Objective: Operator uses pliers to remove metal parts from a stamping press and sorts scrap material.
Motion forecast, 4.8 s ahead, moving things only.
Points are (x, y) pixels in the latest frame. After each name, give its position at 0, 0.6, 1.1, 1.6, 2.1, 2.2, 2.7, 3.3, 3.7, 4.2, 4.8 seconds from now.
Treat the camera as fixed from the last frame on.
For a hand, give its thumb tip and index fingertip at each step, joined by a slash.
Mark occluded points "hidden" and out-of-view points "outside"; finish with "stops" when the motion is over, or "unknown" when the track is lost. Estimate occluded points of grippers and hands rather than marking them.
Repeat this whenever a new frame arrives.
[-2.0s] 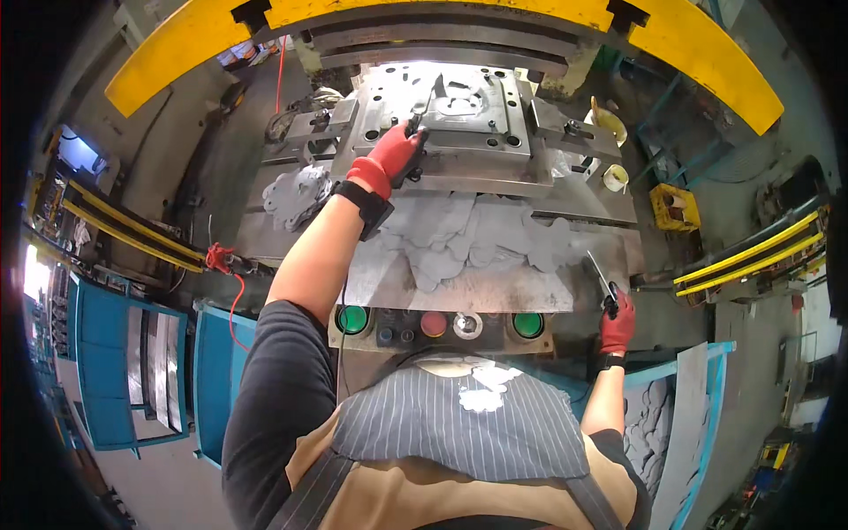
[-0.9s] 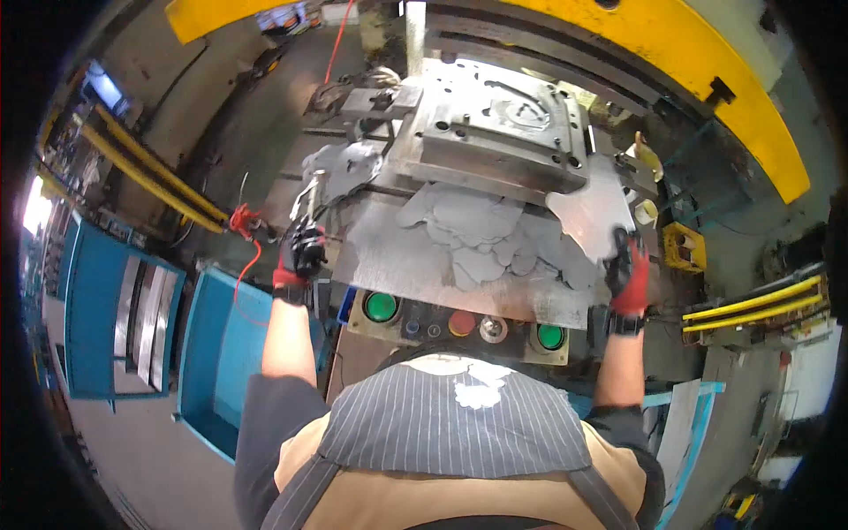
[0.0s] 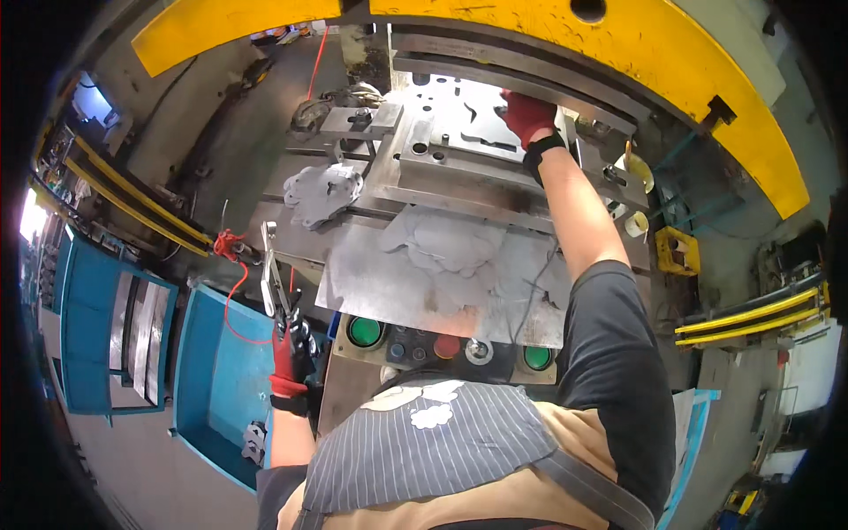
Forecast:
metal locking pliers: (273, 272) (282, 256) (292, 332) hidden hidden hidden (267, 258) (483, 136) (437, 131) (310, 232) (339, 222)
flat shaped steel plate: (488, 122) (495, 123) (499, 124) (499, 124) (499, 124) (499, 124) (499, 124) (494, 125) (458, 100) (321, 189) (323, 194)
flat shaped steel plate: hidden hidden (560, 278) (560, 278) (560, 278) (560, 278) (565, 282) (569, 308) (572, 303) (573, 305) (583, 310)
left hand: (296, 326)/(297, 320) (309, 305)/(311, 295) (315, 331)/(321, 327) (357, 330)/(355, 333) (354, 326)/(353, 329) (347, 325)/(348, 329) (292, 315)/(282, 293) (473, 170)/(472, 155) (439, 185)/(425, 160) (310, 251)/(318, 258) (327, 258)/(337, 254)
right hand: (499, 109)/(505, 95) (495, 150)/(495, 136) (605, 357)/(615, 354) (538, 363)/(538, 362) (540, 356)/(538, 357) (544, 357)/(544, 358) (548, 309)/(574, 282) (578, 343)/(611, 335) (570, 330)/(595, 331) (573, 333)/(594, 328) (548, 327)/(588, 305)

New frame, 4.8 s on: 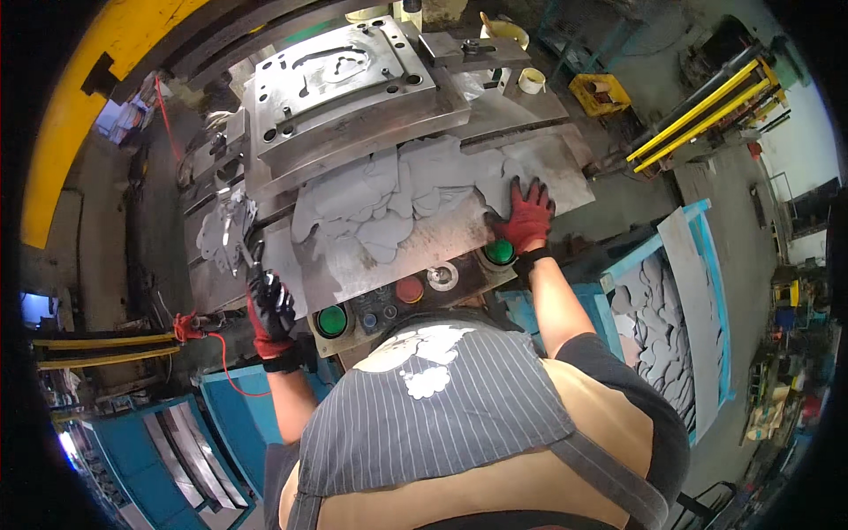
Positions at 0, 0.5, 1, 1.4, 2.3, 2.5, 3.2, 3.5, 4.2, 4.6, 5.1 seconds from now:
metal locking pliers: (248, 245) (242, 238) (238, 263) (246, 344) hidden hidden hidden (274, 372) (310, 97) (280, 96) (243, 262)
flat shaped steel plate: (519, 185) (518, 207) (410, 81) (341, 74) (330, 69) (330, 69) (330, 69) (330, 69) (330, 69) (321, 68) (225, 230)
flat shaped steel plate: hidden hidden hidden hidden hidden hidden hidden (432, 180) (419, 191) (432, 183) (433, 185)
left hand: (256, 282)/(264, 273) (287, 280)/(290, 270) (275, 298)/(274, 276) (287, 361)/(282, 351) (329, 323)/(326, 324) (332, 322)/(328, 323) (332, 324)/(328, 324) (289, 373)/(289, 366) (314, 133)/(311, 129) (294, 137)/(288, 131) (260, 279)/(264, 283)
right hand: (492, 219)/(519, 178) (534, 229)/(550, 216) (463, 98)/(453, 83) (353, 52)/(365, 49) (527, 259)/(522, 249) (508, 253)/(508, 248) (509, 248)/(508, 249) (517, 235)/(523, 227) (386, 243)/(370, 202) (421, 242)/(412, 196) (419, 239)/(409, 195)

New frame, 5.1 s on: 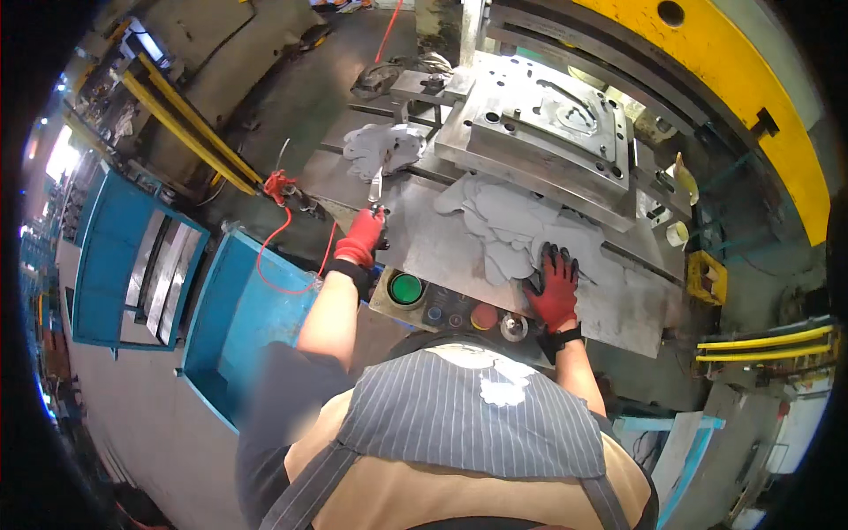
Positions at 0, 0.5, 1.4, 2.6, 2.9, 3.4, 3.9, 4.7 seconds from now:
metal locking pliers: (378, 183) (373, 168) (351, 209) hidden hidden hidden (300, 290) (532, 113)
flat shaped steel plate: (563, 254) (565, 251) (562, 113) stops
flat shaped steel plate: hidden hidden hidden hidden hidden (567, 250) (567, 250) (548, 251)
left hand: (380, 206)/(378, 212) (383, 204)/(398, 195) (374, 253)/(379, 238) (381, 287)/(389, 285) (394, 290)/(390, 289) (389, 289)/(388, 285) (311, 297)/(320, 290) (512, 151)/(509, 136)
right hand: (527, 285)/(549, 248) (532, 259)/(555, 231) (597, 119)/(600, 119) (576, 355)/(575, 344) (571, 349)/(567, 342) (569, 344)/(569, 342) (567, 326)/(575, 323) (566, 286)/(572, 261)

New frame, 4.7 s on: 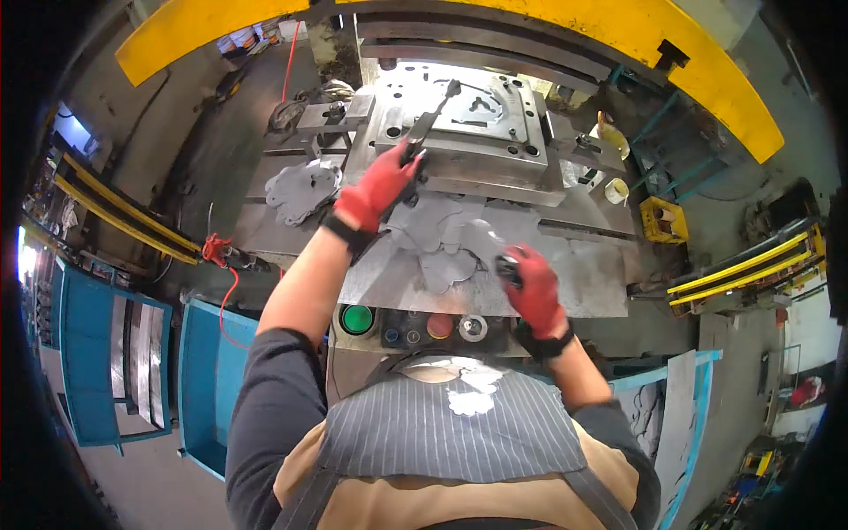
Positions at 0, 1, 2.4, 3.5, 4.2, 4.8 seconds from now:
metal locking pliers: (429, 118) (299, 218) (267, 307) (269, 289) (275, 282) (281, 277)
flat shaped steel plate: (470, 105) (303, 186) stops
flat shaped steel plate: (485, 246) (527, 257) (470, 103) stops
left hand: (418, 161)/(413, 147) (295, 250)/(300, 255) (294, 344)/(301, 349) (296, 326)/(304, 328) (300, 322)/(306, 305) (309, 317)/(319, 309)
right hand: (506, 279)/(505, 253) (548, 285)/(537, 273) (504, 81)/(500, 70) (459, 97)/(451, 80) (465, 121)/(475, 108) (501, 123)/(489, 106)

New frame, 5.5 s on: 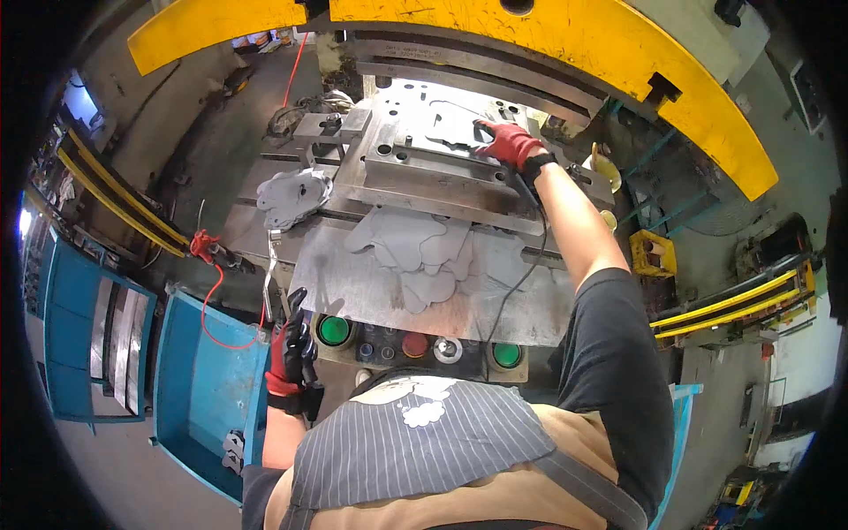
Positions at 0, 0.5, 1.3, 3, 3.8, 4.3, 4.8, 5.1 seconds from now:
metal locking pliers: (273, 276) (257, 288) (257, 338) (220, 335) (419, 133) (428, 127) (275, 223) (272, 226)
flat shaped steel plate: (457, 127) (462, 130) (458, 126) (458, 126) (458, 126) (457, 118) (288, 195) (292, 196)
flat shaped steel plate: hidden hidden (488, 259) (488, 259) (457, 259) (564, 300) (541, 288) (518, 296)
left hand: (298, 321)/(302, 301) (280, 329)/(291, 324) (275, 338)/(277, 331) (249, 338)/(257, 335) (402, 170)/(398, 151) (413, 164)/(409, 144) (278, 255)/(275, 247) (265, 253)/(279, 246)
right hand: (477, 152)/(477, 118) (493, 133)/(475, 112) (571, 338)/(574, 331) (514, 325)/(522, 310) (475, 279)/(475, 254) (582, 317)/(577, 309) (559, 301)/(549, 297) (534, 295)/(521, 295)

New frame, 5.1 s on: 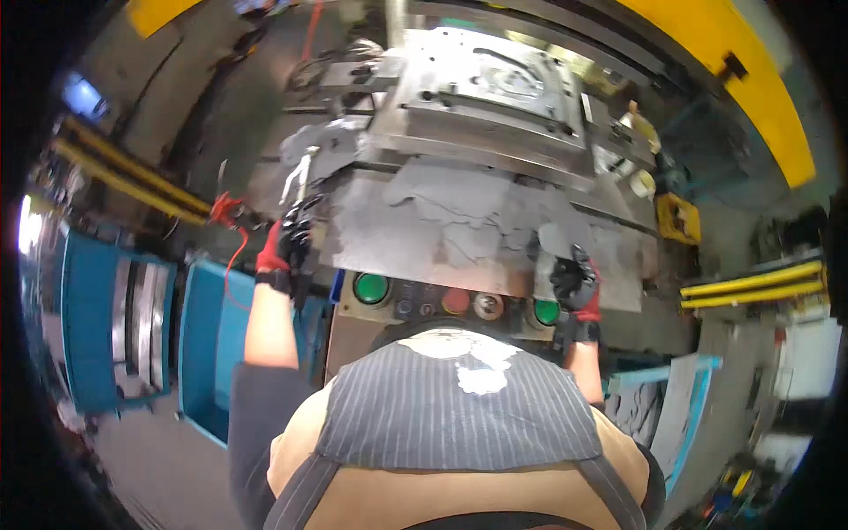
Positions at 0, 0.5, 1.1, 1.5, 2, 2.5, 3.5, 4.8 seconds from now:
metal locking pliers: (301, 182) (330, 179) (329, 188) (323, 194) (280, 257) (290, 228) (296, 297) (266, 255)
flat shaped steel plate: (562, 254) (526, 220) (531, 228) (540, 157) (512, 86) (499, 73) stops
left hand: (294, 211)/(309, 202) (346, 235)/(355, 213) (345, 242)/(354, 222) (338, 245)/(348, 227) (305, 296)/(310, 306) (316, 277)/(319, 258) (361, 289)/(358, 290) (289, 280)/(287, 267)
right hand: (582, 254)/(568, 254) (556, 234)/(566, 204) (546, 260)/(541, 230) (584, 168)/(581, 155) (533, 65)/(534, 64) (511, 60)/(524, 37) (551, 317)/(548, 312) (460, 227)/(463, 193)

